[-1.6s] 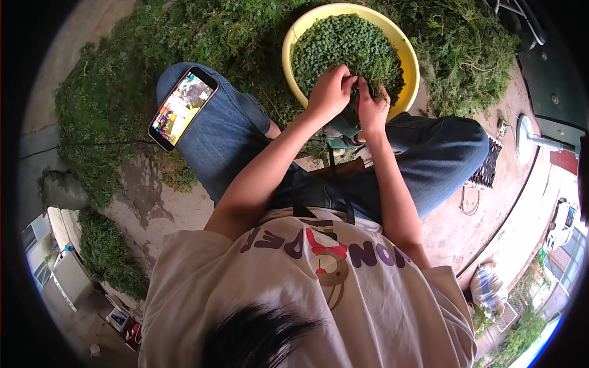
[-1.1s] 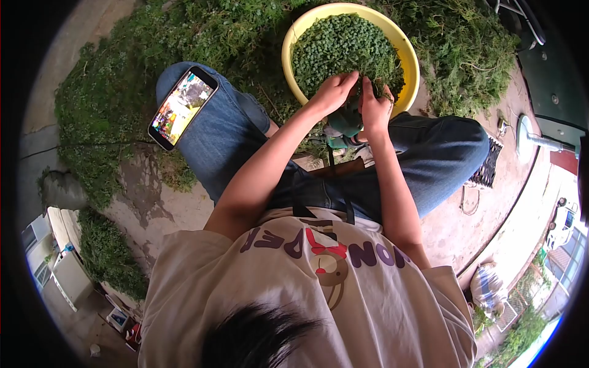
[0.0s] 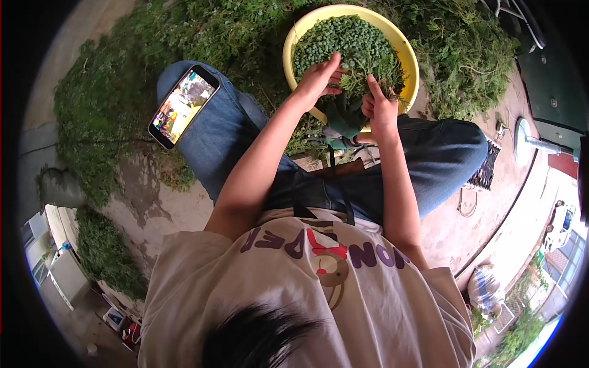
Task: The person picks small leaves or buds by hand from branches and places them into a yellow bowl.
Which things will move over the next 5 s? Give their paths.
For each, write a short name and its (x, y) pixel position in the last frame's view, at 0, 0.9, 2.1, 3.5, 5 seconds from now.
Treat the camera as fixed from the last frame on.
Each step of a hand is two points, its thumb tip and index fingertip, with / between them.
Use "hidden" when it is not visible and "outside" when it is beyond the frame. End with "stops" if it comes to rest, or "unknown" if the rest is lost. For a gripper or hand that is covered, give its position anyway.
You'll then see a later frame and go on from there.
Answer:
green cypress sprig: (368, 72) (356, 76) (353, 77) (352, 82) (352, 81)
left hand: (343, 61)/(344, 67) (333, 64)/(337, 70) (332, 75)/(332, 74) (320, 68)/(320, 73) (336, 73)/(335, 75)
right hand: (371, 79)/(375, 89) (349, 86)/(349, 92) (346, 91)/(348, 100) (360, 89)/(360, 93) (342, 92)/(344, 95)

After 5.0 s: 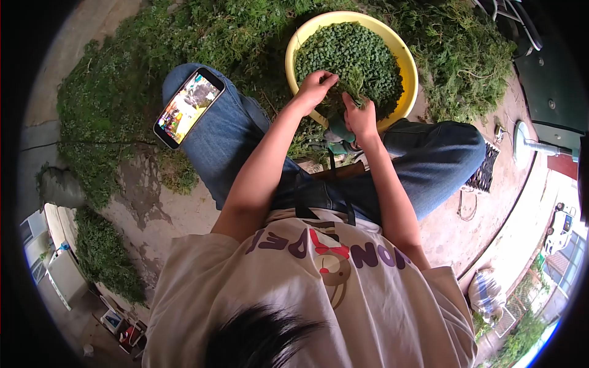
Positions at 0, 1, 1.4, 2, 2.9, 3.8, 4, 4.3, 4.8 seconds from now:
green cypress sprig: (352, 86) (372, 78) (372, 80) (367, 77) (357, 82) stops
left hand: (337, 78)/(336, 80) (355, 89)/(351, 91) (353, 84)/(351, 89) (351, 83)/(345, 78) (342, 80)/(343, 83) stops
right hand: (343, 95)/(345, 99) (371, 85)/(374, 86) (379, 87)/(383, 85) (370, 86)/(374, 87) (351, 97)/(351, 93) (357, 99)/(360, 93) (357, 97)/(359, 94) (361, 92)/(361, 94) (355, 93)/(355, 95)

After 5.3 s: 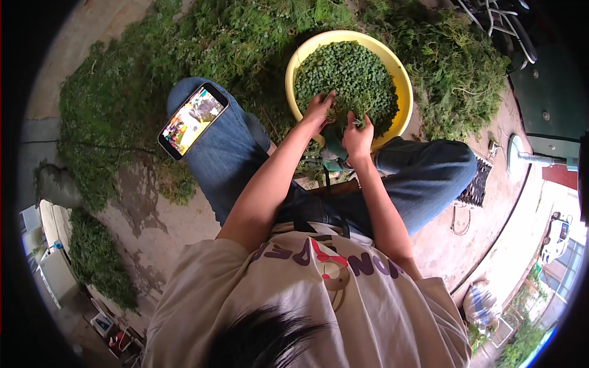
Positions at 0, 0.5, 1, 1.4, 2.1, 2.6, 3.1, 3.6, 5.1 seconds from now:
green cypress sprig: (352, 102) (357, 105) (364, 106) (361, 106) (348, 106) (357, 108) (368, 112) stops
left hand: (335, 92)/(336, 99) (335, 92)/(337, 99) (339, 95)/(342, 95) (337, 97)/(338, 99) (331, 90)/(323, 109) (335, 90)/(329, 110) (341, 80)/(345, 94) (353, 100)/(352, 99) (361, 120)/(356, 110)
right hand: (349, 114)/(351, 115) (356, 115)/(355, 122) (362, 115)/(362, 124) (358, 114)/(358, 124) (343, 117)/(346, 118) (353, 120)/(355, 117) (366, 125)/(366, 124) (361, 122)/(359, 127) (361, 123)/(363, 131)

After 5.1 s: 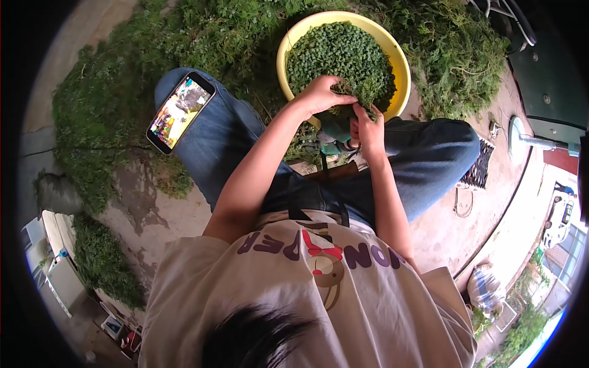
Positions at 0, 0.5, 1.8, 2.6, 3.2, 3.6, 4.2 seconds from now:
green cypress sprig: (363, 91) (363, 88) (355, 93) (353, 91) (353, 92) (351, 93) (346, 95)
left hand: (356, 100)/(351, 90) (356, 89)/(353, 84) (348, 86)/(345, 88) (344, 89)/(342, 85) (330, 77)/(333, 79) (341, 87)/(343, 86) (320, 68)/(323, 68)
right hand: (357, 103)/(358, 111) (361, 97)/(360, 105) (353, 103)/(359, 104) (349, 100)/(351, 109) (348, 100)/(350, 104) (344, 104)/(352, 102) (349, 105)/(350, 112)

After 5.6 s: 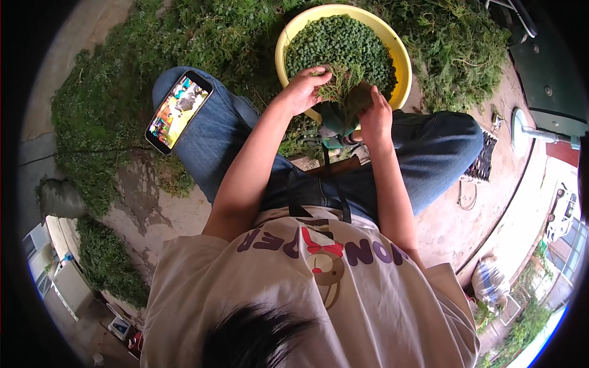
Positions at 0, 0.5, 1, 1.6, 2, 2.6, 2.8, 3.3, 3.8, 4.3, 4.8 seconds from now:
green cypress sprig: (344, 86) (350, 91) (348, 95) (334, 80) (331, 82) (313, 90) (317, 94) hidden hidden hidden hidden
green cypress branch with buds: hidden hidden hidden hidden hidden hidden hidden hidden (169, 33) (167, 34) (198, 8)
left hand: (330, 75)/(329, 71) (316, 55)/(334, 67) (343, 76)/(347, 84) (325, 69)/(327, 64) (336, 74)/(340, 65) (314, 63)/(320, 73) (310, 65)/(305, 70) (325, 76)/(312, 70) unknown
right hand: (373, 89)/(364, 86) (369, 91)/(368, 89) (367, 90)/(364, 86) (357, 90)/(354, 93) (338, 100)/(340, 107) (323, 109)/(319, 109) (342, 100)/(336, 103) outside (194, 42)/(195, 42) (179, 17)/(180, 16) outside

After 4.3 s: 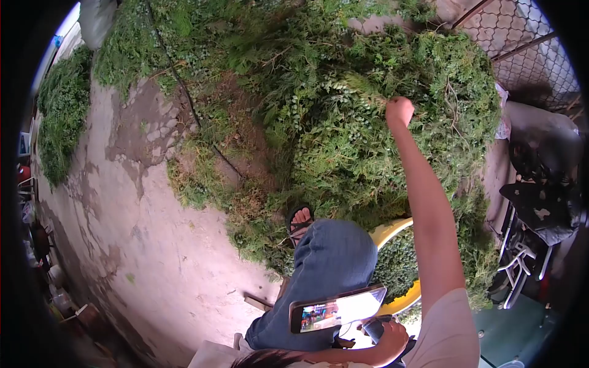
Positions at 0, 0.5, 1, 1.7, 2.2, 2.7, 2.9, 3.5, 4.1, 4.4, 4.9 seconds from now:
green cypress branch with buds: (364, 92) (414, 134) (407, 139) (447, 296) (412, 321) (406, 317) (403, 326) (396, 319) (399, 315) (396, 319) (395, 319)
right hand: (394, 103)/(392, 101) (435, 149)/(436, 142) (413, 171)/(417, 173) (428, 308)/(424, 308) (396, 330)/(397, 324) (405, 327)/(409, 319) (413, 336)/(419, 322) (406, 324)/(405, 319) (410, 316)/(408, 313) (420, 320)/(422, 312) (408, 324)/(407, 320)

